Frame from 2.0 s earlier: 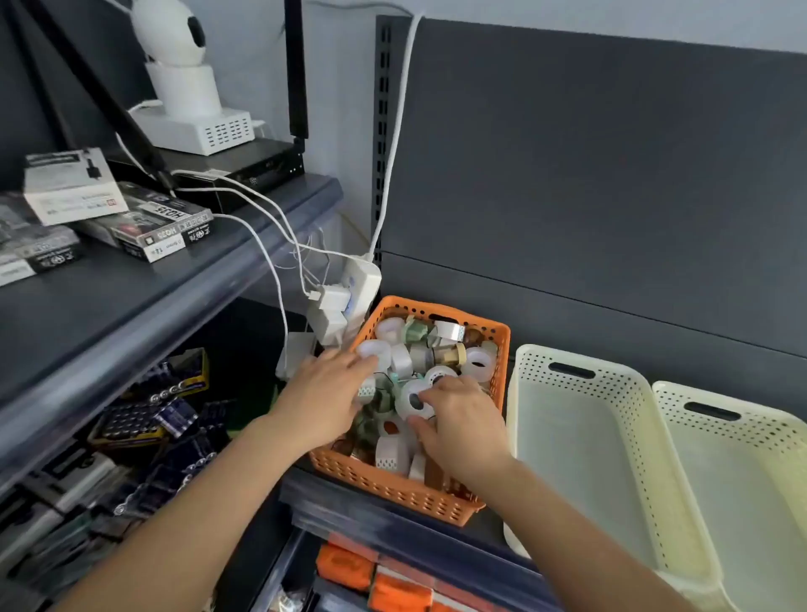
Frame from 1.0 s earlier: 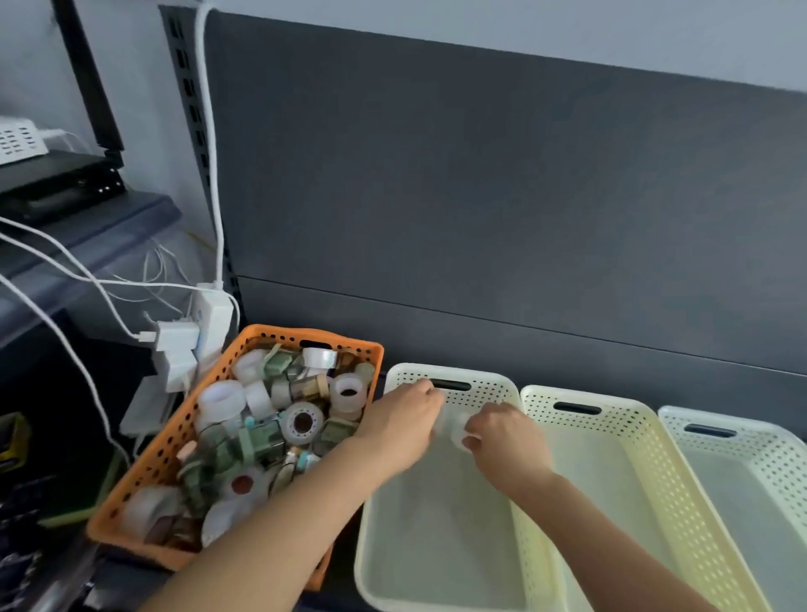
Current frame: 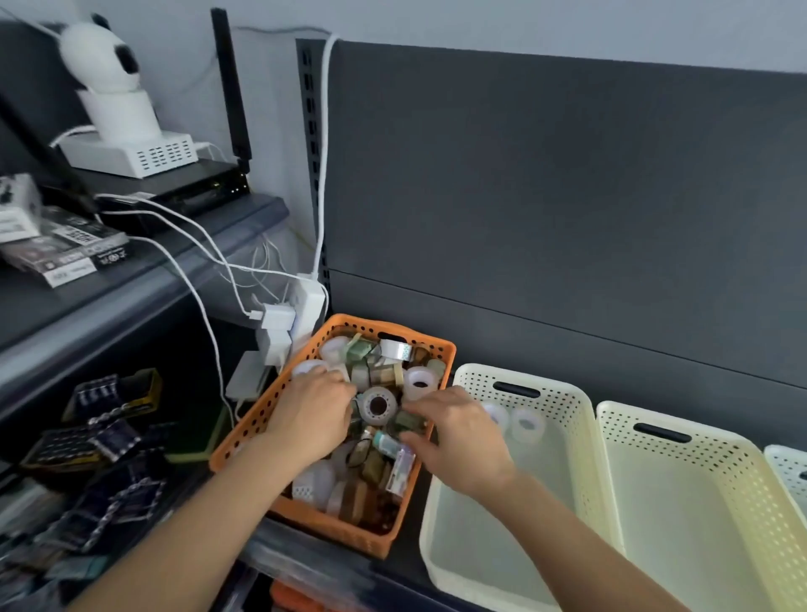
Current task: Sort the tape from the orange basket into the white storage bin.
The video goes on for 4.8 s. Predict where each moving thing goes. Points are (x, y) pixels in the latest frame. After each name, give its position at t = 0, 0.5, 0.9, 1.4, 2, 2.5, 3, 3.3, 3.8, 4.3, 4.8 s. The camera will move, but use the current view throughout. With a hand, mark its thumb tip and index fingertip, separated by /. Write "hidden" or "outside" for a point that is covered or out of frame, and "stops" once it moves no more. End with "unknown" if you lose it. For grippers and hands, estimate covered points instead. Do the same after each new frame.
green pencil sharpener: (347, 411) (353, 405) (525, 417) (652, 481) (643, 454) (625, 455) stops
dark green pencil sharpener: (410, 419) (412, 410) (580, 426) (692, 514) (679, 472) stops
brown pencil sharpener: hidden hidden hidden hidden hidden hidden hidden (344, 473) (337, 441) (259, 475) (258, 456)
left hand: (347, 400)/(354, 403) (358, 415)/(371, 368) (536, 425)/(544, 387) (633, 475)/(635, 465) (627, 470)/(626, 459) (427, 433)/(433, 429) (368, 512)/(343, 477) (367, 507)/(362, 461) (353, 457)/(365, 425) (271, 476)/(281, 444) (276, 457)/(283, 423)
right hand: (401, 428)/(404, 407) (399, 423)/(408, 378) (561, 439)/(581, 423) (712, 517)/(703, 495) (694, 483)/(688, 478) (495, 453)/(489, 430) (372, 467)/(356, 426) (368, 459)/(361, 428) (407, 449)/(394, 427) (336, 448)/(330, 398) (339, 412)/(343, 399)

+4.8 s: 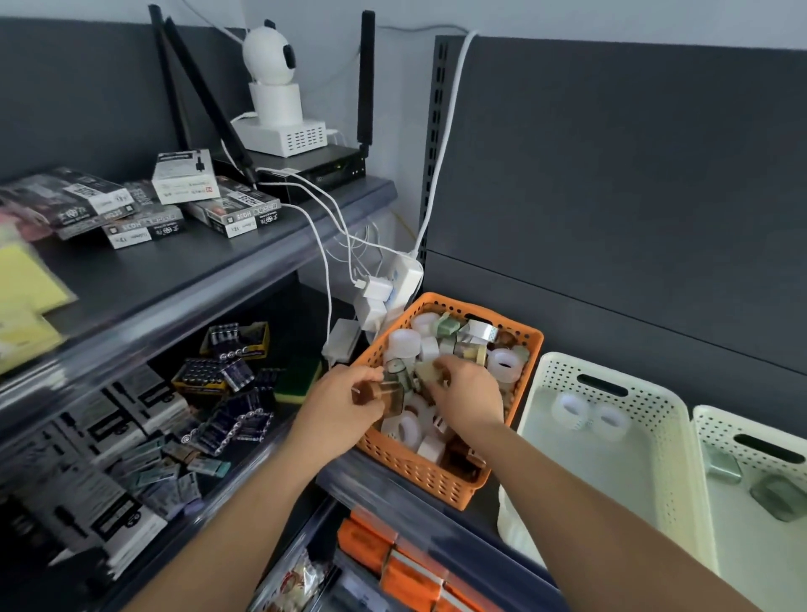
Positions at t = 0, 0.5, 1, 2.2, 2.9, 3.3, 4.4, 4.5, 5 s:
brown pencil sharpener: (375, 392) (552, 392) (784, 527) (759, 541) stops
tan pencil sharpener: (429, 374) (598, 405) outside outside stops
clear tape roll: hidden hidden hidden (425, 417) (467, 394) (563, 418) (570, 433) stops
clear tape roll: hidden hidden hidden (473, 434) (475, 433) (615, 442) (621, 440) stops
dark green pencil sharpener: hidden hidden hidden hidden hidden hidden (438, 391) (420, 378) (418, 366)
left hand: (383, 400)/(389, 373) (543, 396)/(551, 368) (764, 516)/(780, 504) (418, 409)/(415, 415) (474, 399)/(482, 376) (554, 419)/(572, 398) (414, 386)/(399, 354) (406, 408)/(389, 364) (404, 391)/(398, 384)
right hand: (432, 375)/(435, 366) (608, 391)/(598, 386) outside (463, 428)/(458, 426) (463, 444)/(481, 425) (597, 452)/(622, 439) (427, 393)/(429, 372) (413, 383)/(409, 355) (412, 373)/(410, 342)

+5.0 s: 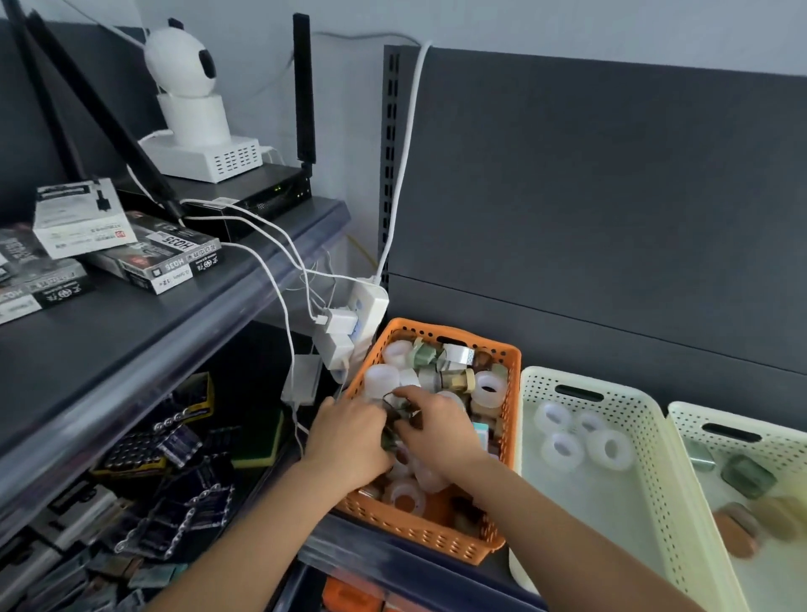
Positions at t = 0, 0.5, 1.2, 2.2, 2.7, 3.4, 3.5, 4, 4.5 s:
green pencil sharpener: (387, 439) (537, 415) (774, 531) (744, 537) (729, 540) stops
dark green pencil sharpener: (402, 406) (570, 401) (805, 557) (805, 565) stops
clear tape roll: hidden hidden hidden hidden hidden (380, 429) (387, 434) (550, 453) (546, 485)
clear tape roll: hidden hidden hidden hidden (422, 461) (428, 437) (439, 430) (603, 451) (619, 495)
left hand: (394, 441)/(386, 433) (562, 426)/(549, 389) (739, 529)/(755, 531) (511, 445)/(514, 438) (355, 447)/(361, 454) (373, 422)/(380, 428) (380, 415)/(400, 408) (545, 426)/(563, 419) (545, 492)/(548, 497)
right hand: (400, 418)/(391, 382) (568, 414)/(582, 383) outside (576, 452)/(561, 429) (427, 469)/(415, 449) (409, 451)/(410, 426) (424, 440)/(435, 421) (587, 455)/(598, 448) (624, 497)/(610, 489)

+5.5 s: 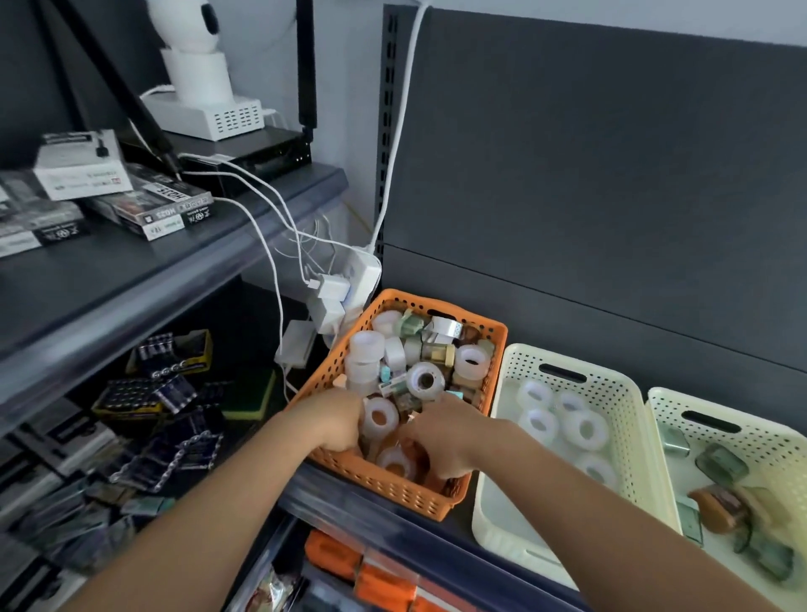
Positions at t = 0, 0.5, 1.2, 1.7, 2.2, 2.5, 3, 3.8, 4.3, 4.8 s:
brown pencil sharpener: hidden (364, 441) (427, 373) (639, 445) (731, 585) (735, 589) (728, 585) stops
tan pencil sharpener: hidden (428, 461) (473, 379) (706, 454) (793, 589) (782, 574) (780, 577) stops
clear tape roll: (378, 418) (378, 418) (378, 418) (378, 418) (378, 418) (378, 418) (378, 418) (379, 411) (412, 359) (552, 441)
clear tape roll: (396, 463) (396, 463) (396, 463) (396, 463) (396, 463) (396, 463) (396, 463) (388, 448) (414, 399) (589, 480)
left hand: (349, 442)/(349, 440) (361, 458)/(355, 441) (438, 382)/(443, 353) (645, 442)/(649, 420) (711, 535)/(729, 539) (712, 558)/(701, 560) (605, 457)/(596, 474) (360, 407)/(374, 401) (406, 363)/(411, 355) (536, 439)/(537, 439)
right hand: (428, 470)/(411, 454) (437, 463)/(429, 456) (467, 390)/(469, 348) (687, 455)/(704, 429) outside/(795, 556) (803, 578)/(771, 561) (646, 473)/(634, 436) (409, 452)/(394, 453) (418, 400)/(417, 391) (572, 477)/(578, 468)

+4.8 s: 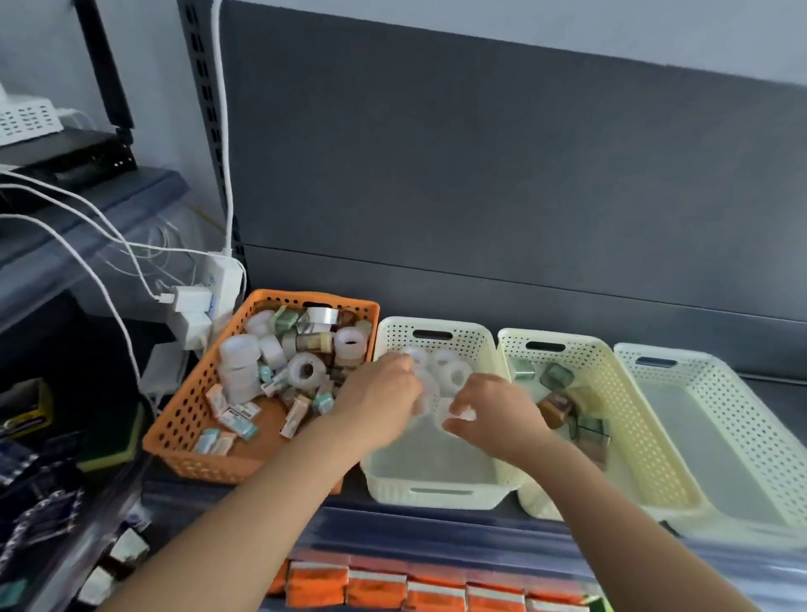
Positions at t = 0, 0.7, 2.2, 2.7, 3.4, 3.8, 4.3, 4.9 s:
clear tape roll: (422, 392) (402, 461) stops
clear tape roll: (454, 415) (466, 468) stops
bunch of sleeved erasers: (216, 442) (216, 442) (249, 442) (247, 426) (295, 380) (409, 397) (680, 464) (698, 378)
bunch of sleeved erasers: hidden hidden (246, 401) (250, 405) (317, 347) (468, 362) (761, 444) (743, 390)
left hand: (408, 394)/(410, 394) (408, 415)/(408, 423) (251, 462)/(249, 442) (237, 462)/(245, 459) (303, 379)/(304, 374) (420, 369)/(424, 365) (665, 419)/(670, 419) (677, 368)/(682, 369)
right hand: (441, 417)/(448, 409) (413, 437)/(412, 434) (273, 415)/(272, 414) (283, 412)/(275, 408) (321, 358)/(334, 344) (452, 365)/(460, 350) (698, 435)/(701, 433) (724, 395)/(716, 393)

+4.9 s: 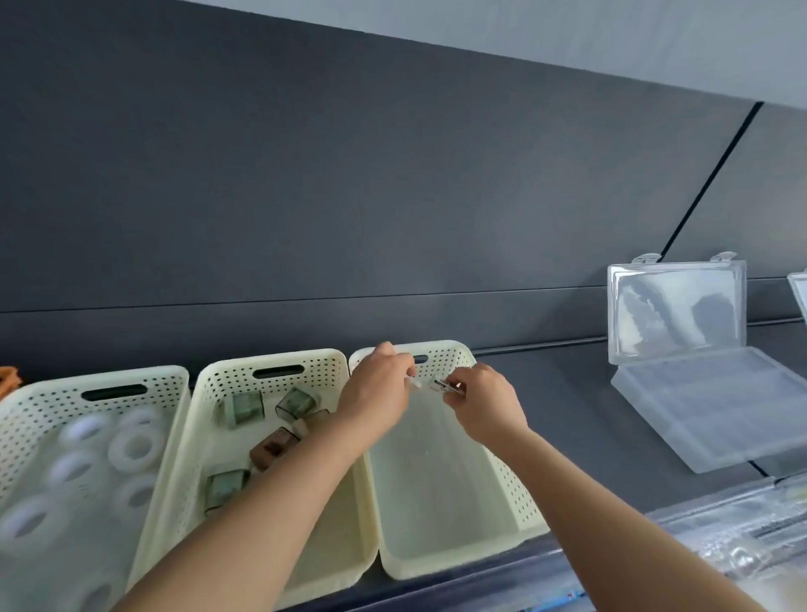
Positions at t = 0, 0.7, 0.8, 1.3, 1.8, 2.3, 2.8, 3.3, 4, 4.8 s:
bunch of sleeved erasers: (411, 380) (398, 396) (392, 403) (396, 401) (396, 401) (396, 401) (396, 401) (396, 401) (396, 401) hidden
bunch of sleeved erasers: (446, 386) (450, 400) (451, 402) (453, 411) (453, 411) (453, 411) (453, 411) (453, 411) (453, 411) hidden
clear tape roll: outside outside outside outside outside outside outside outside (60, 482) hidden
clear tape roll: outside outside outside outside outside outside outside outside (83, 471) hidden
left hand: (401, 370)/(411, 369) (392, 423)/(398, 390) (390, 423)/(385, 392) (86, 522)/(98, 479) outside outside outside outside outside/(40, 459) outside
right hand: (452, 388)/(450, 385) (423, 417)/(419, 384) (414, 416)/(410, 384) (205, 482)/(194, 432) outside outside outside outside (57, 489)/(74, 439) outside

